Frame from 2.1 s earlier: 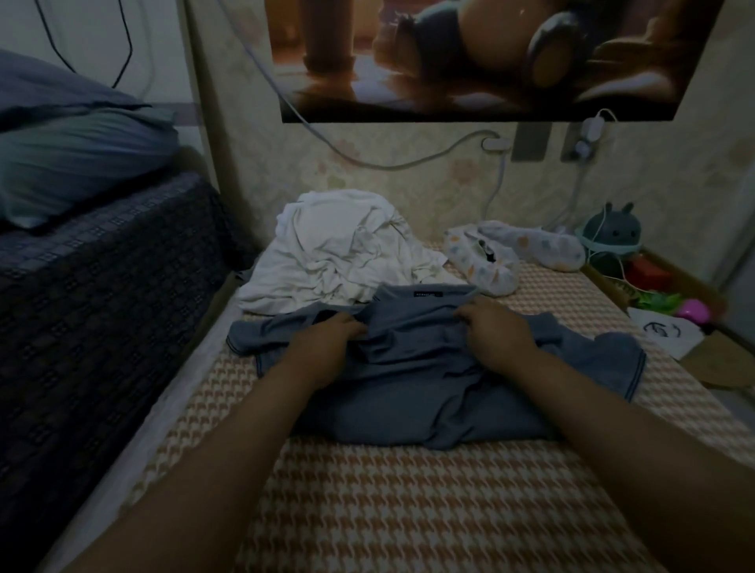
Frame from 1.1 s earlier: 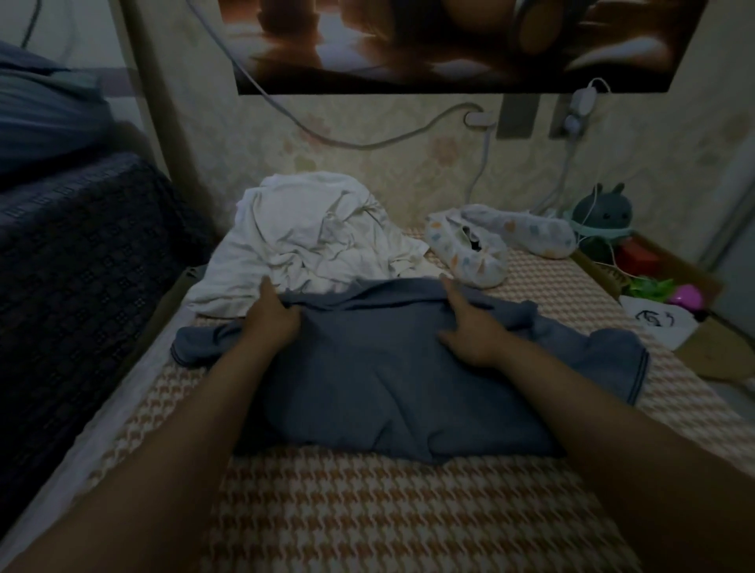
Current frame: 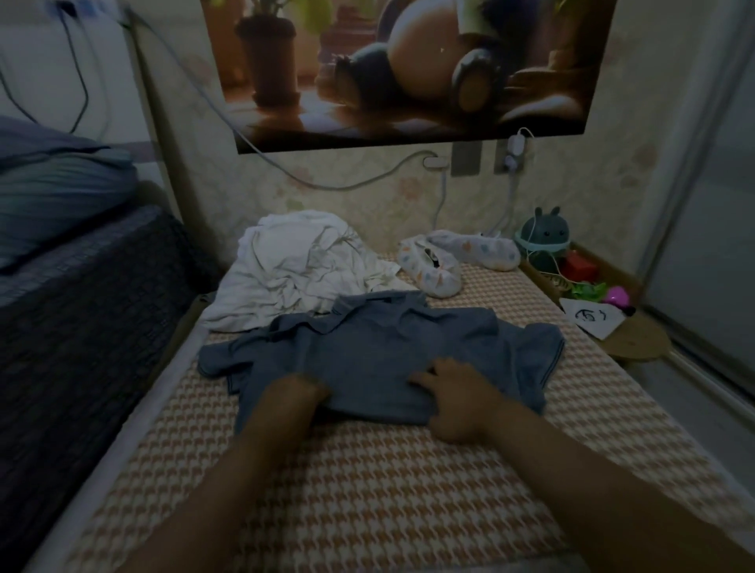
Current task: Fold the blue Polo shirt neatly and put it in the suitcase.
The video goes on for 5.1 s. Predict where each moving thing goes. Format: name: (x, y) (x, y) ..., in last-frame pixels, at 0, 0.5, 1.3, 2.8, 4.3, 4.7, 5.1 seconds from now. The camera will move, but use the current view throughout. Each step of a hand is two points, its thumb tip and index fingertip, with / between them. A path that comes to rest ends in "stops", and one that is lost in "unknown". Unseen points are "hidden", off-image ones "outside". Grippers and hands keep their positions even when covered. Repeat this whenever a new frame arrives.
blue polo shirt: (380, 364) (372, 368) (374, 431) (378, 434) (369, 408) (381, 398) (403, 419)
left hand: (314, 421)/(332, 407) (257, 402)/(259, 396) (289, 379)/(298, 352) (400, 339)/(398, 333) (560, 392)/(560, 406) (548, 364)/(563, 354) (468, 322)/(477, 328)
right hand: (426, 418)/(408, 373) (478, 409)/(452, 384) (376, 345)/(368, 339) (461, 327)/(468, 333) (569, 363)/(583, 358) (567, 359)/(597, 373) (509, 368)/(515, 359)

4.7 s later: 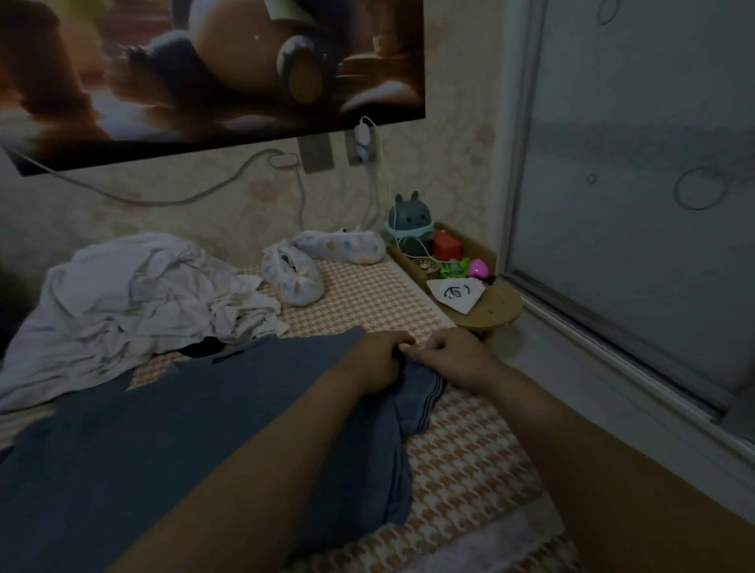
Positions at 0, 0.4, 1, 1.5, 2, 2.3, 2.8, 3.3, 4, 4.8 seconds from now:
blue polo shirt: (206, 449) (224, 471) (149, 501) (148, 500) (57, 523) (71, 513) (107, 519) (147, 503) (128, 502) (133, 494)
left hand: (395, 358)/(412, 343) (299, 337)/(307, 341) (145, 435)/(144, 423) (103, 440)/(104, 423) (171, 551)/(152, 512) (154, 538)/(182, 513) (170, 464)/(191, 443) (122, 478)/(137, 455) outside outside
right hand: (406, 352)/(435, 359) (339, 379)/(350, 366) (222, 404)/(218, 400) (192, 459)/(212, 394) (162, 506)/(180, 484) (247, 517)/(218, 486) (189, 449)/(212, 445) (184, 448)/(208, 394) outside outside

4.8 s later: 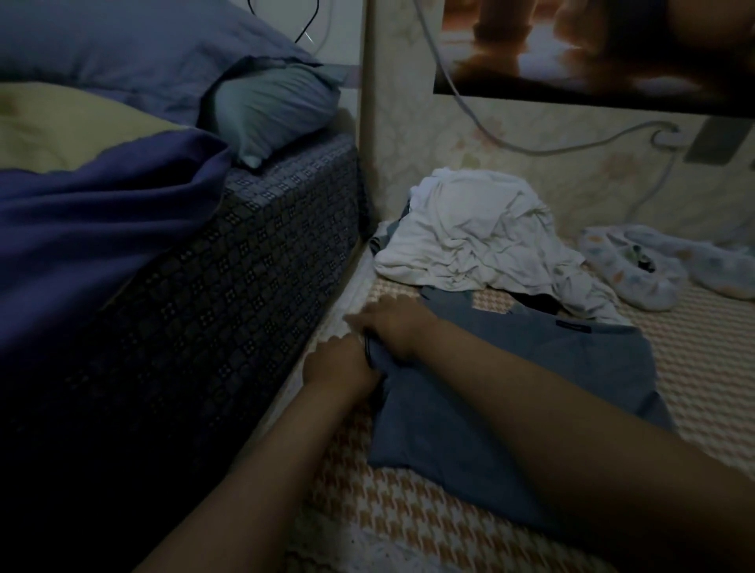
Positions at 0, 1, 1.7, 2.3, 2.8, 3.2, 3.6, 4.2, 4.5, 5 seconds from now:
blue polo shirt: (513, 408) (545, 422) (606, 441) (635, 448) (618, 453) (609, 456) (610, 454) (637, 454) (612, 447) (582, 447)
left hand: (380, 361)/(364, 360) (474, 448)/(453, 443) (555, 387)/(531, 380) (668, 481)/(646, 395) (611, 347)/(600, 348) (613, 373)/(591, 336) (607, 403)/(585, 338) (581, 528)/(575, 519) (598, 404)/(593, 411) (570, 369)/(551, 335)
right hand: (373, 327)/(349, 311) (452, 337)/(424, 323) (574, 316)/(558, 310) (666, 361)/(649, 352) (636, 391)/(668, 350) (629, 365)/(630, 353) (619, 384)/(617, 351) (651, 480)/(620, 451) (624, 422)/(626, 384) (617, 367)/(623, 341)

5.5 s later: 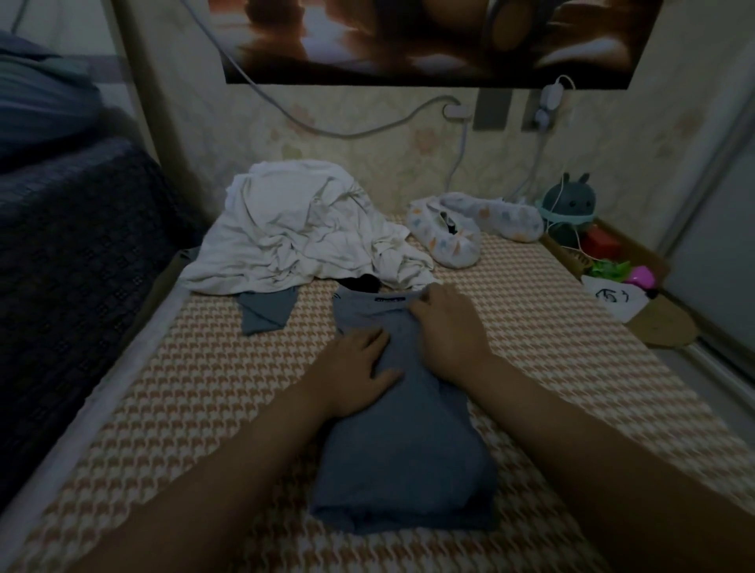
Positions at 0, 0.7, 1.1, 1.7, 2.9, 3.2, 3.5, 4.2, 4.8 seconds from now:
blue polo shirt: (401, 413) (399, 413) (402, 396) (401, 378) (420, 376) (408, 386) (398, 384) (473, 404) (612, 445)
left hand: (402, 366)/(387, 329) (381, 542)/(380, 450) (355, 451)/(369, 447) (417, 458)/(409, 380) (402, 345)/(403, 323) (398, 371)/(387, 338) (379, 350)/(339, 330) (438, 371)/(446, 335) (646, 503)/(595, 429)
right hand: (419, 331)/(419, 326) (400, 527)/(390, 441) (452, 455)/(451, 458) (444, 363)/(450, 353) (449, 340)/(457, 331) (408, 361)/(401, 331) (409, 364)/(403, 332) (476, 412)/(491, 377) (617, 484)/(615, 415)

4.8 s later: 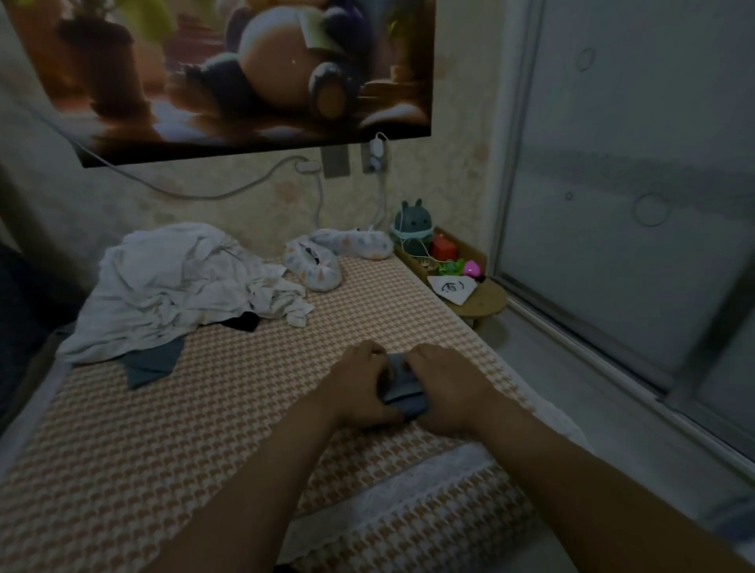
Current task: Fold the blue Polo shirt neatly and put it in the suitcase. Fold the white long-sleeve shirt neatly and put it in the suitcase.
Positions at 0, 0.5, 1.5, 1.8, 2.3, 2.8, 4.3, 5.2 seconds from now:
blue polo shirt: (401, 386) (421, 383) outside outside outside outside hidden hidden
white long-sleeve shirt: (177, 293) (177, 293) hidden hidden hidden hidden (174, 290) (187, 315)
left hand: (411, 413)/(389, 379) (413, 403)/(420, 351) outside outside outside outside (250, 316)/(246, 308) (240, 345)/(235, 339)
right hand: (412, 411)/(407, 367) (437, 389)/(421, 355) outside outside outside outside (272, 324)/(275, 300) (257, 322)/(252, 315)

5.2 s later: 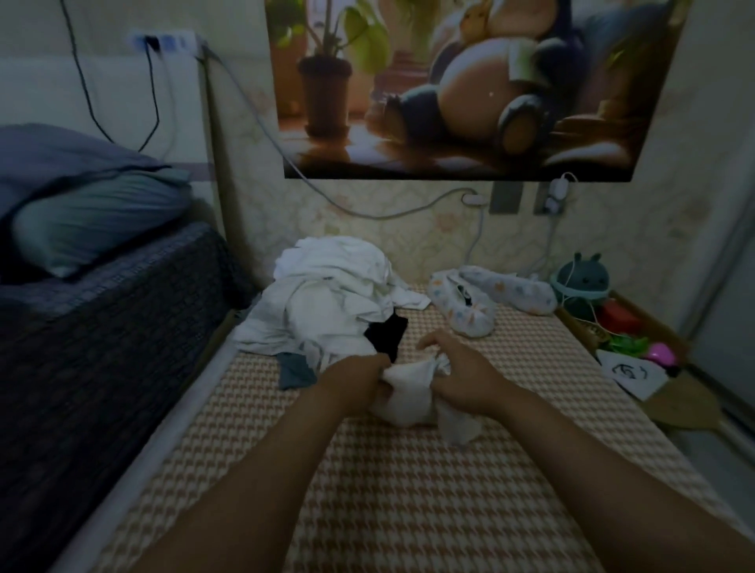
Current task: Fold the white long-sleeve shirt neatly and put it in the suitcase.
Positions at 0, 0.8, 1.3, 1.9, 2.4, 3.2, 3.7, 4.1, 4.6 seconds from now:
white long-sleeve shirt: (348, 337) (348, 392) (289, 462) (323, 418) (344, 387) (372, 407) (399, 464) (410, 446) (411, 444)
left hand: (392, 384)/(386, 375) (270, 356)/(277, 357) (278, 448)/(283, 433) (308, 317)/(304, 326) (372, 446)/(384, 402) (372, 409)/(371, 406) (375, 380)/(390, 366) (395, 354)/(395, 348) (423, 365)/(417, 359)
right hand: (420, 367)/(416, 358) (453, 373)/(448, 386) (350, 445)/(343, 402) (379, 344)/(398, 366) (424, 405)/(415, 360) (425, 463)/(403, 408) (456, 378)/(440, 372) (478, 351)/(484, 365) (448, 367)/(468, 352)

